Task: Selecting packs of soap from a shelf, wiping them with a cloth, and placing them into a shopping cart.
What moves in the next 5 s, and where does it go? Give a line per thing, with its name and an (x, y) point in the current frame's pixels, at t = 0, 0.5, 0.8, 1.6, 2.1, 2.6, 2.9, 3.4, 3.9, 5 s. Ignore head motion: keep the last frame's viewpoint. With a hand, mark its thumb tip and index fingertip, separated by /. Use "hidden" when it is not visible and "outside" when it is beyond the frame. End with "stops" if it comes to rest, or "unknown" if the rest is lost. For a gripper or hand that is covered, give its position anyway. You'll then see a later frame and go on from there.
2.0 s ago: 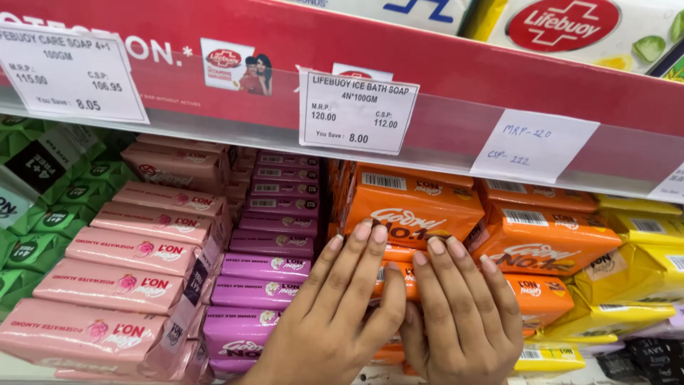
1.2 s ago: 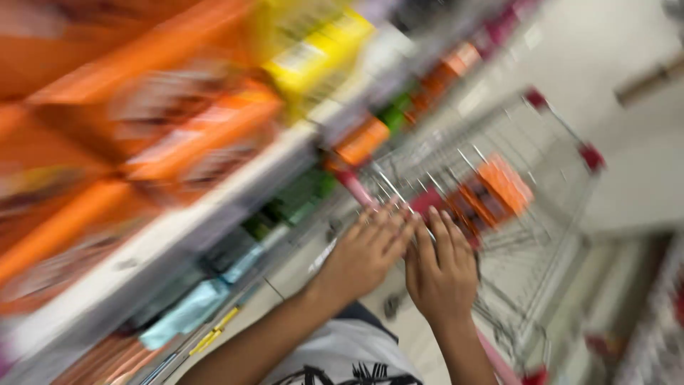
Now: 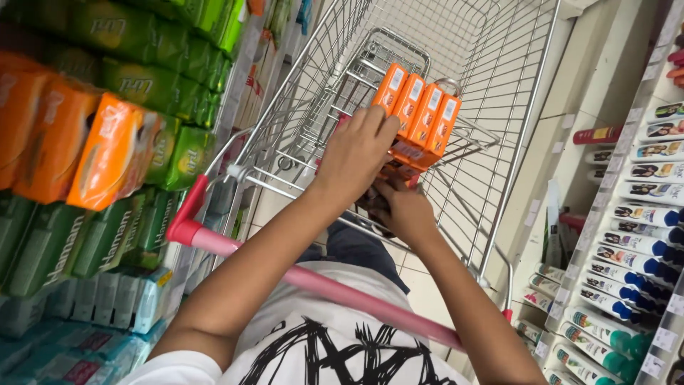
orange Godrej No.1 soap multipack: (417, 112) (417, 94) (401, 91) (425, 89) (433, 102) (435, 106) (451, 99) (438, 93) (444, 109) (421, 124)
dark patterned cloth: (381, 198) (450, 178) (436, 130) (430, 135) (443, 164) (446, 176) (465, 159) (459, 146) (458, 174) (432, 175)
left hand: (388, 155)/(393, 127) (384, 155)/(373, 81) (382, 139)/(371, 89) (377, 139)/(372, 98) (391, 144)/(384, 99) (414, 118)/(446, 63) (424, 142)/(439, 56) (424, 145)/(419, 63) (429, 164)/(430, 55) (391, 163)/(402, 82)
right hand: (372, 213)/(375, 179) (464, 177)/(478, 148) (455, 103)/(463, 74) (401, 119)/(405, 90) (433, 153)/(437, 122) (468, 143)/(470, 131) (485, 135)/(492, 116) (457, 137)/(454, 103) (474, 153)/(469, 132) (443, 149)/(441, 128)

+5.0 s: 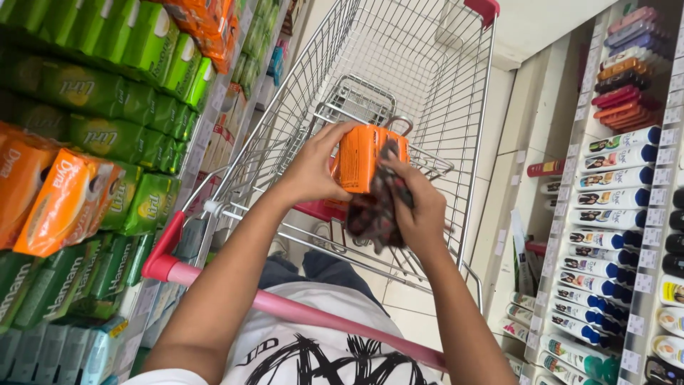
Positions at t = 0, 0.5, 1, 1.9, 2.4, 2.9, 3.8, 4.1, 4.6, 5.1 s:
orange Godrej No.1 soap multipack: (369, 159) (366, 161) (370, 156) (396, 168) (396, 170) (384, 173) (377, 175) (379, 178) (379, 177) (375, 167)
dark patterned cloth: (382, 203) (388, 208) (395, 211) (408, 207) (416, 202) (408, 240) (392, 237) (404, 200) (409, 199) (400, 217)
left hand: (350, 195)/(355, 124) (349, 197)/(355, 127) (378, 200)/(352, 105) (370, 205)/(394, 164) (386, 218)/(391, 164) (370, 211)/(383, 176) (366, 225)/(378, 141) (365, 220)/(385, 145) (367, 217)/(385, 148) (359, 160)/(338, 132)
right hand: (392, 181)/(387, 162) (407, 173)/(406, 155) (417, 190)/(417, 168) (430, 176)/(439, 162) (440, 172)/(445, 158) (430, 217)/(426, 200) (406, 209)/(406, 194) (417, 165)/(416, 152) (420, 163)/(418, 149) (424, 180)/(423, 169)

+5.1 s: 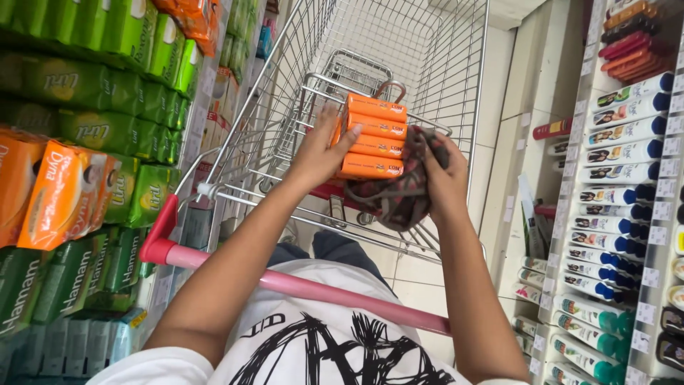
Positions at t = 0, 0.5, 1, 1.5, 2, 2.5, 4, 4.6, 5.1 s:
orange Godrej No.1 soap multipack: (374, 138) (398, 116) (381, 131) (371, 132) (374, 123) (376, 136) (345, 199) outside outside
dark patterned cloth: (404, 187) (415, 177) (401, 186) (408, 178) (400, 153) (385, 219) hidden (300, 254) (300, 254)
left hand: (357, 132)/(332, 104) (369, 134)/(366, 87) (370, 143)/(359, 94) (357, 164)/(345, 104) (349, 178)/(345, 111) (353, 175)/(348, 117) (341, 250)/(282, 171) outside outside/(165, 381)
right hand: (426, 146)/(424, 135) (445, 141)/(450, 121) (434, 153)/(437, 136) (433, 148)/(436, 132) (373, 164)/(357, 138) (364, 220)/(351, 207) (376, 242)/(408, 215) (322, 380)/(345, 296) outside

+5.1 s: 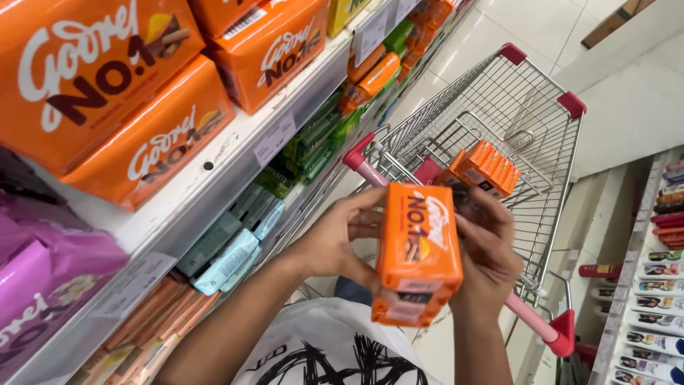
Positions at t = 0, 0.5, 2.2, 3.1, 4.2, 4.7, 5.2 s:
orange Godrej No.1 soap multipack: (418, 252) (450, 201) outside outside outside hidden hidden
left hand: (380, 291)/(401, 192) (410, 223)/(392, 164) outside outside (358, 67)/outside (452, 207)/(451, 185) (454, 245)/(436, 228)
right hand: (453, 244)/(462, 217) (441, 246)/(501, 176) (512, 97)/outside outside (380, 51)/outside (461, 218)/(470, 196) (466, 253)/(459, 260)

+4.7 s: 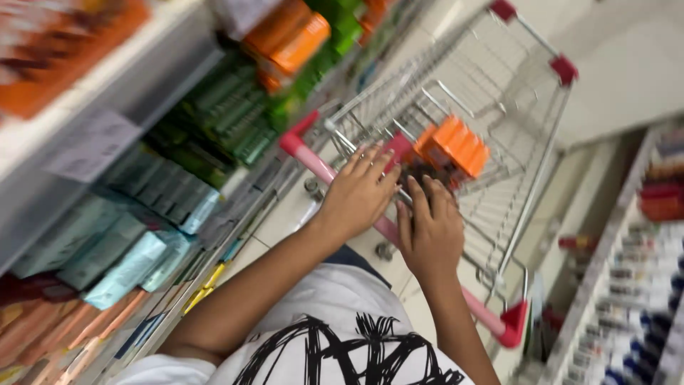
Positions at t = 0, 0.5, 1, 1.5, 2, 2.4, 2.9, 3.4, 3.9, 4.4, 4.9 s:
orange Godrej No.1 soap multipack: (455, 150) (455, 150) (455, 150) (455, 150) (455, 150) (451, 149) (445, 156) (448, 160) (465, 166) (464, 174) (462, 163)
dark patterned cloth: (425, 176) (425, 176) (425, 176) (457, 187) (545, 89) (539, 101) (510, 84) (526, 91) (549, 111) (506, 173) (555, 132)
left hand: (396, 191)/(395, 165) (404, 229)/(388, 210) (404, 236)/(409, 211) (396, 212)/(389, 181) (446, 199)/(450, 179) (417, 171)/(437, 143) (413, 187)/(422, 158) (414, 190)/(415, 165) (418, 187)/(434, 160) (433, 171)/(430, 159) (429, 187)/(435, 153)
right hand: (401, 205)/(413, 179) (413, 240)/(409, 246) (397, 271)/(398, 272) (403, 240)/(409, 220) (454, 213)/(467, 193) (474, 203)/(495, 175) (439, 174)/(443, 146) (445, 180)/(444, 152) (448, 191)/(449, 165) (484, 208)/(476, 205) (480, 190)/(503, 179)

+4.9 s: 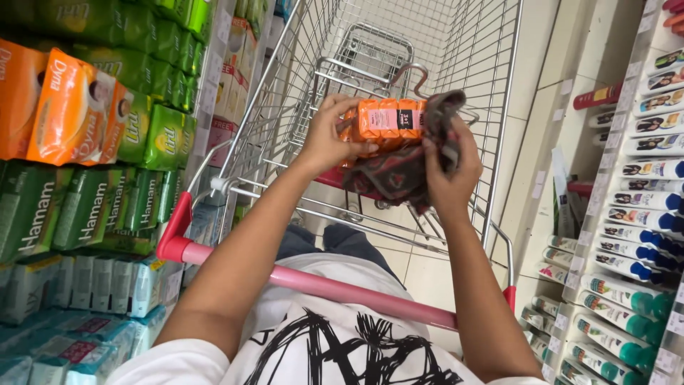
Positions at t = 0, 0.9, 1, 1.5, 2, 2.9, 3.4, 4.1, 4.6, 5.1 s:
orange Godrej No.1 soap multipack: (389, 121) (390, 122) (391, 123) (399, 132) (387, 122) (391, 136) (401, 127) (394, 128) (408, 139) (379, 136)
dark patterned cloth: (411, 163) (429, 142) (427, 134) (421, 172) (421, 149) (445, 147) (443, 147) (442, 133) (449, 151) (433, 146)
left hand: (373, 150)/(365, 104) (376, 150)/(374, 105) (377, 149)/(377, 107) (366, 146)/(383, 119) (355, 153)/(360, 98) (373, 172)/(371, 102) (368, 184)/(383, 95) (376, 156)/(382, 107) (375, 167)/(390, 129) (364, 174)/(364, 103)
right hand: (428, 140)/(452, 116) (425, 141)/(419, 112) (410, 144)/(405, 117) (465, 130)/(471, 116) (372, 170)/(354, 136) (435, 168)/(432, 129) (447, 146)/(463, 122) (429, 153)/(425, 114) (467, 156)/(465, 122) (402, 152)/(392, 119)

